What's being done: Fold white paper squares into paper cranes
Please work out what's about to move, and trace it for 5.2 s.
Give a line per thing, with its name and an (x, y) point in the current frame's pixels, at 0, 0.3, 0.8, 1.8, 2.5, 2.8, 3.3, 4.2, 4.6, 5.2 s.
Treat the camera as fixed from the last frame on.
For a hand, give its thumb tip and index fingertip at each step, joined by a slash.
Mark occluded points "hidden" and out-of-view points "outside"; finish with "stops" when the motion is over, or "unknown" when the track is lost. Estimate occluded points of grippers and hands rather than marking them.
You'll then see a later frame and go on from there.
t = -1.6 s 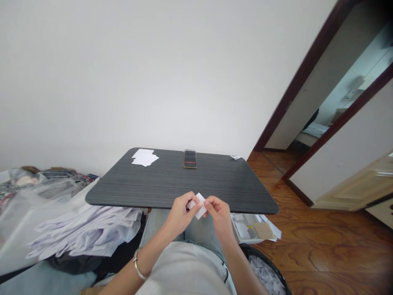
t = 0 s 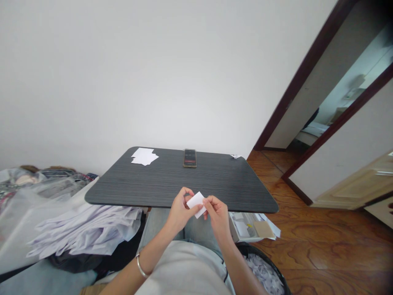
left hand: (204, 205)/(193, 197) (204, 203)/(195, 196) (204, 207)/(196, 194) (201, 204)/(194, 192) (198, 206)/(194, 192) (199, 206)/(198, 196) (198, 205)/(197, 199) (194, 201)/(194, 202) (193, 202)/(199, 204) (195, 201)/(193, 198)

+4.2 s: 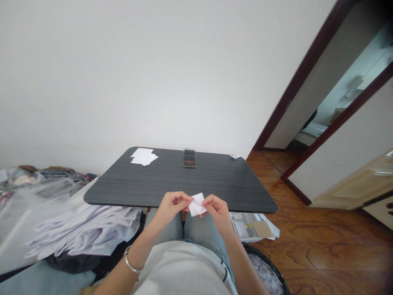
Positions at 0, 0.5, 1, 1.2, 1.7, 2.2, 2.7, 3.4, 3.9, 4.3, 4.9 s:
left hand: (193, 201)/(194, 202) (192, 202)/(198, 205) (194, 201)/(192, 198) (194, 201)/(193, 199) (194, 200)/(193, 198) (193, 199)/(190, 195) (191, 196)/(190, 193) (195, 200)/(191, 194) (190, 196)/(188, 204) (191, 201)/(188, 208) (194, 200)/(188, 208)

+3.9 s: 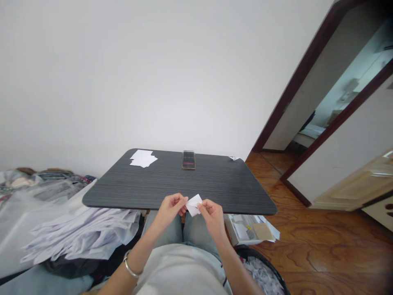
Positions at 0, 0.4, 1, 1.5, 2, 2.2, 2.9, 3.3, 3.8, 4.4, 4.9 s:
left hand: (189, 198)/(187, 206) (190, 203)/(187, 210) (192, 202)/(187, 210) (194, 203)/(189, 210) (194, 203)/(188, 211) (194, 203)/(188, 212) (194, 203)/(188, 212) (196, 204)/(190, 212) (194, 203)/(191, 212) (188, 201)/(189, 210) (196, 205)/(191, 210)
right hand: (198, 204)/(199, 212) (198, 204)/(199, 211) (197, 204)/(198, 210) (198, 203)/(199, 208) (197, 203)/(201, 208) (199, 202)/(203, 197) (198, 202)/(197, 210) (197, 203)/(197, 213) (200, 202)/(200, 213) (202, 201)/(201, 211) (197, 204)/(196, 214)

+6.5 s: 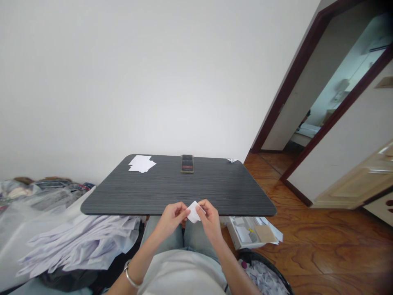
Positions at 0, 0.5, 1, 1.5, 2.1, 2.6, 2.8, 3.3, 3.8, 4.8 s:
folded white paper: (193, 212) (192, 211) (189, 208) (193, 202) (194, 201) stops
left hand: (192, 211)/(188, 217) (189, 208)/(187, 214) (187, 208)/(189, 211) (189, 209)/(188, 210) (190, 209)/(185, 211) (190, 206)/(187, 203) (189, 204)/(190, 202) (191, 206)/(190, 202) (191, 206)/(189, 201) (194, 209)/(191, 215)
right hand: (197, 206)/(197, 213) (199, 204)/(196, 211) (195, 206)/(192, 205) (197, 207)/(196, 208) (198, 205)/(198, 209) (198, 205)/(198, 210) (199, 205)/(199, 210) stops

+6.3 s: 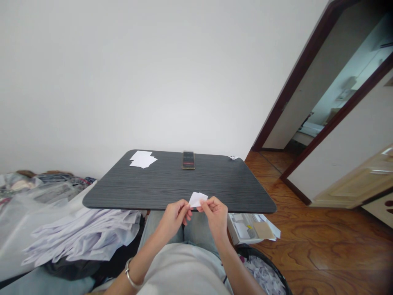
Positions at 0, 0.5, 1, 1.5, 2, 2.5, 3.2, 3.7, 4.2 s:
right hand: (201, 200)/(204, 207) (200, 201)/(203, 208) (201, 200)/(206, 203) (194, 205)/(194, 210) (194, 206)/(195, 212) (194, 205)/(194, 212) (195, 209)/(194, 215) (195, 206)/(193, 212) (196, 202)/(195, 210)

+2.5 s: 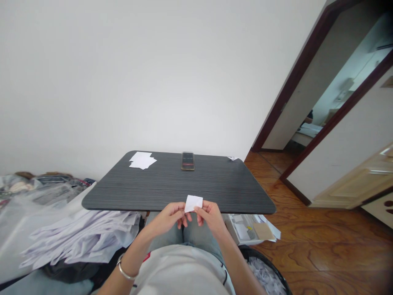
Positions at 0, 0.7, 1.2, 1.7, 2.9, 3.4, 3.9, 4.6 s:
folded white paper: (193, 203) (190, 205) (191, 205) (193, 204) (191, 208) stops
left hand: (190, 212)/(192, 218) (193, 212)/(191, 216) (193, 213)/(190, 218) (188, 213)/(188, 220) (188, 208)/(188, 205) (189, 210)/(188, 208) (187, 209)/(185, 209) (187, 206)/(184, 205)

